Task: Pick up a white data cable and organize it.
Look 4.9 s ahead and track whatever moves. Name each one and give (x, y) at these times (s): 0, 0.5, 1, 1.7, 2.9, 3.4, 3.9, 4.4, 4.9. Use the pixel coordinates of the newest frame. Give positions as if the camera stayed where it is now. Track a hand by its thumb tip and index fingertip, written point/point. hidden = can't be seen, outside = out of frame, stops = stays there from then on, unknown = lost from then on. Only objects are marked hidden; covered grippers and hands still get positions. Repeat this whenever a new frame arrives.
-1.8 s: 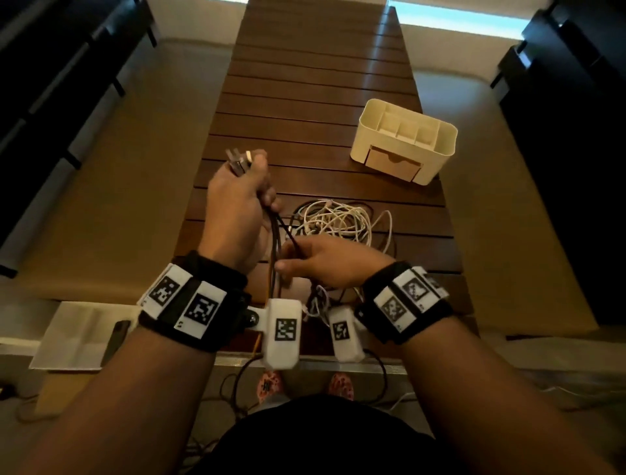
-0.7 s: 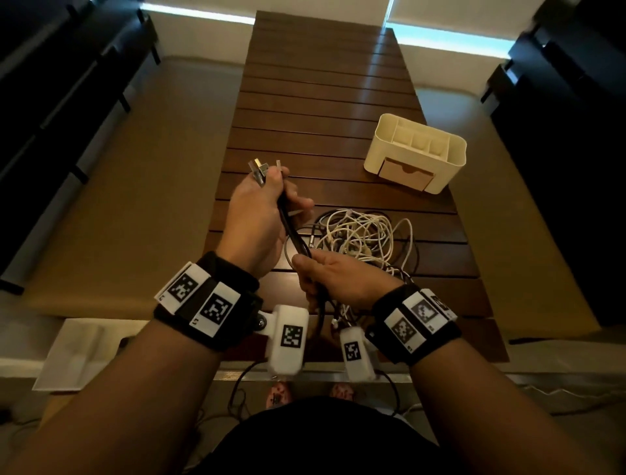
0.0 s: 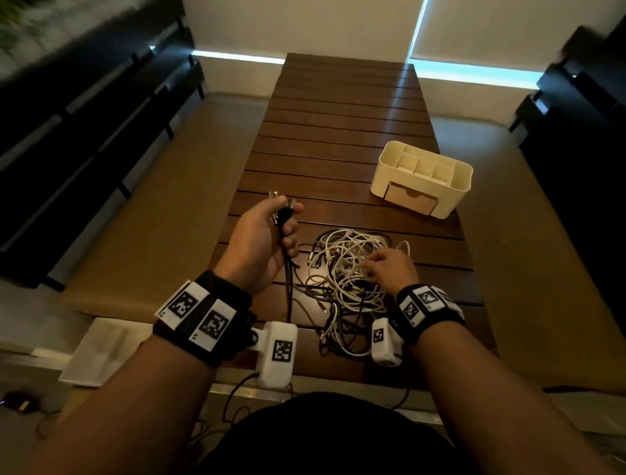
bundle of data cables: (286, 250) (305, 256) (301, 247) (302, 243) (309, 241) (309, 240) (304, 240) (304, 238) (309, 237)
tangled pile of white and black cables: (347, 274) (347, 274) (355, 267) stops
left hand: (282, 198)/(302, 209) (310, 205)/(322, 212) (300, 196)/(308, 203) (302, 190)/(316, 200) (317, 193)/(326, 200) (318, 193)/(328, 201) (312, 194)/(322, 202) (313, 193)/(322, 202) (319, 193)/(328, 201)
right hand: (361, 260)/(362, 264) (353, 255)/(360, 262) (379, 241)/(377, 246) (386, 221)/(398, 211) (370, 207)/(360, 217) (376, 210)/(381, 201) (368, 242)/(381, 251) (379, 267)/(385, 274) (363, 233)/(366, 238)

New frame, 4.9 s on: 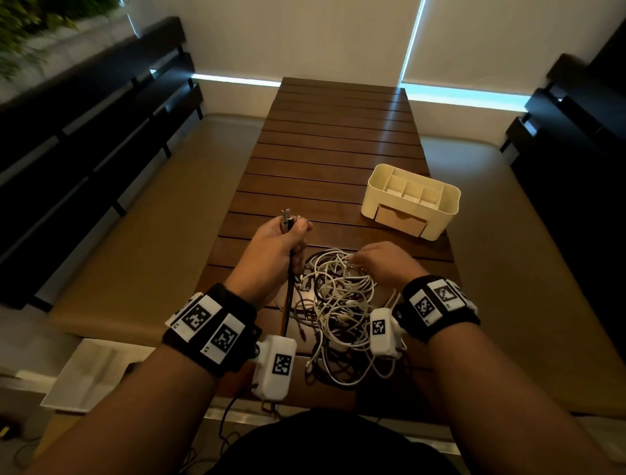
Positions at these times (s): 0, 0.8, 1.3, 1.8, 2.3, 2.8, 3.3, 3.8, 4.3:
bundle of data cables: (291, 264) (293, 269) (299, 267) (294, 269) (288, 267) (264, 267) (269, 273) (251, 276) (272, 275)
white data cable: (350, 261) (338, 242) (322, 247) (304, 249) (297, 255) (293, 277) (308, 243) (301, 268) (311, 246)
left hand: (301, 221)/(311, 229) (299, 223)/(306, 226) (303, 224)/(316, 225) (295, 224)/(303, 225) (286, 216)/(296, 214) (273, 210)/(271, 216) (310, 245)/(296, 248) (289, 248)/(276, 253) (313, 250)/(302, 255)
right hand: (349, 258)/(352, 264) (325, 224)/(322, 209) (315, 231)/(316, 214) (308, 232)/(307, 222) (304, 232)/(308, 235) (329, 258)/(330, 266) (315, 231)/(316, 241) (327, 253)/(336, 264) (314, 242)/(308, 250)

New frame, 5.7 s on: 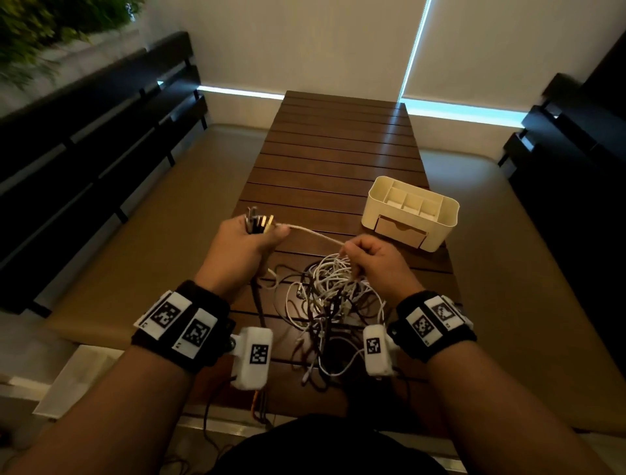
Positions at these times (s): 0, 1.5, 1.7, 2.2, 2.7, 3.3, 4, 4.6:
bundle of data cables: (255, 272) (239, 294) (228, 270) (269, 271) (265, 272) (230, 265) (177, 265) (161, 269)
white data cable: (311, 232) (311, 257) (292, 227) (320, 241) (314, 231) (288, 222) (259, 218) (247, 212)
tangled pile of white and black cables: (333, 297) (344, 286) (338, 292) (328, 287) (336, 287) (340, 284) (342, 291) (342, 291)
left hand: (285, 228)/(275, 238) (280, 263)/(267, 267) (268, 235)/(265, 233) (325, 240)/(305, 251) (310, 241)/(290, 251) (268, 229)/(239, 233) (208, 215)/(179, 228) (205, 220)/(169, 232)
right hand: (345, 244)/(339, 255) (367, 209)/(358, 218) (353, 233)/(348, 235) (324, 239)/(323, 239) (340, 231)/(331, 238) (356, 224)/(375, 252) (359, 233)/(373, 261) (334, 266)/(356, 302)

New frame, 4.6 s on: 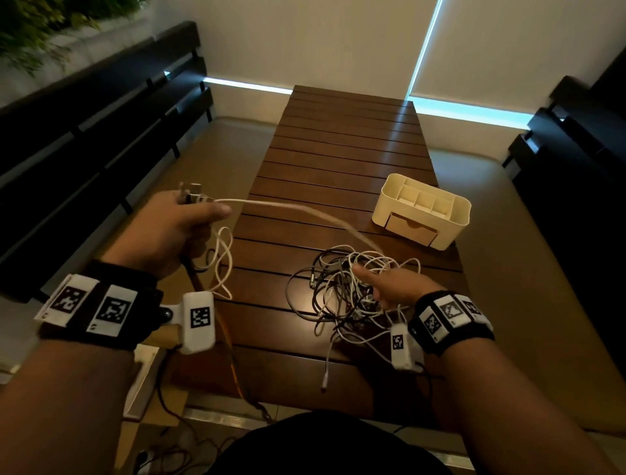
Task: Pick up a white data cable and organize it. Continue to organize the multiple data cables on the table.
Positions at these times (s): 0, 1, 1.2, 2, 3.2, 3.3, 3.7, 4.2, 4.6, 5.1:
bundle of data cables: (189, 260) (219, 315) (220, 313) (228, 311) (304, 296) (306, 294) (300, 307) (288, 308) stops
white data cable: (274, 205) (285, 304) (287, 307) (246, 454) (323, 381) (324, 380) (328, 375) (314, 368) hidden hidden
left hand: (232, 212)/(198, 223) (280, 313)/(243, 310) (278, 299)/(243, 300) (266, 271)/(251, 278) (323, 245)/(307, 259) (320, 242)/(307, 255) (306, 264)/(319, 260) (296, 265)/(304, 266) stops
right hand: (352, 262)/(370, 297) (317, 290)/(305, 299) (302, 313)/(300, 321) (334, 426)/(334, 427) (288, 332)/(300, 360) (295, 327)/(316, 350) (338, 326)/(326, 298) (365, 298)/(371, 279) (362, 285)/(378, 255) (366, 303)/(395, 267)

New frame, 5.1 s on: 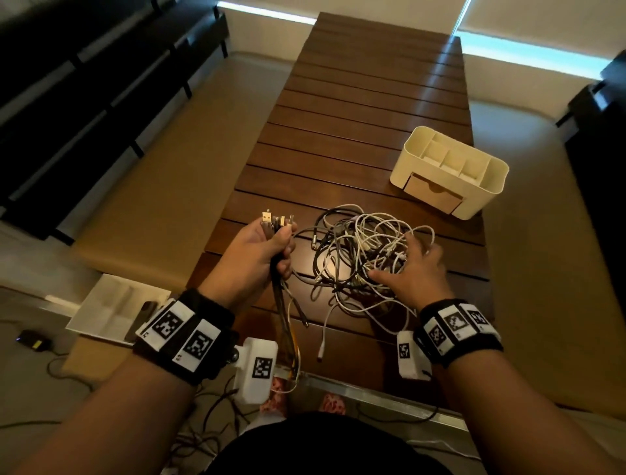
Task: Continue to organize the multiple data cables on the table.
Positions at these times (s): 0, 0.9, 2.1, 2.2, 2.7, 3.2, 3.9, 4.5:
bundle of data cables: (276, 272) (271, 273) (283, 263) (283, 260) (296, 250) (304, 251) (297, 251) (281, 245)
black data cable: hidden (359, 267) (379, 223) (375, 223) (334, 225) (320, 239) (313, 234) (338, 212)
tangled pile of white and black cables: (364, 255) (364, 255) (356, 262) (357, 260) (349, 278) (349, 278) (349, 278) (364, 263)
left hand: (288, 228)/(297, 229) (285, 228)/(294, 230) (296, 221)/(305, 223) (295, 219)/(304, 221) (309, 204)/(314, 215) (309, 206)/(319, 207) (296, 201)/(302, 194) (317, 209)/(297, 198)
right hand: (369, 271)/(407, 235) (360, 273)/(351, 262) (362, 220)/(364, 190) (366, 224)/(362, 197) (331, 226)/(334, 214) (322, 221)/(318, 213) (313, 238)/(303, 207) (355, 194)/(338, 184)

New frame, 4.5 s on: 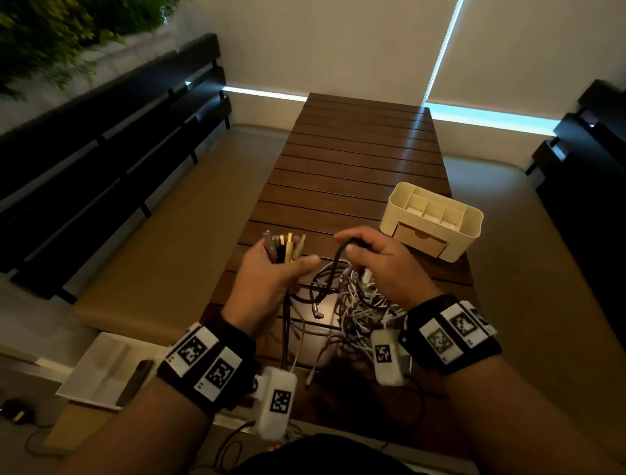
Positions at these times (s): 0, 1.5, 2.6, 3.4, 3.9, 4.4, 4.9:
bundle of data cables: (286, 292) (268, 294) (271, 282) (263, 279) (282, 283) (270, 273) (239, 286)
black data cable: (335, 261) (310, 248) (313, 242) (306, 278) (325, 258) (317, 236) (300, 238)
tangled pile of white and black cables: (360, 304) (352, 310) (347, 311) (351, 308) (345, 309) stops
left hand: (317, 259)/(299, 249) (283, 253)/(289, 254) (289, 237)/(293, 236) (276, 252)/(285, 216) (300, 266)/(312, 268) (293, 238)/(299, 235) (257, 251)/(261, 241)
right hand: (348, 244)/(333, 237) (344, 262)/(339, 271) (335, 273)/(338, 280) (336, 262)/(328, 262) (331, 263)/(321, 249) (327, 252)/(323, 237) (353, 238)/(336, 229)

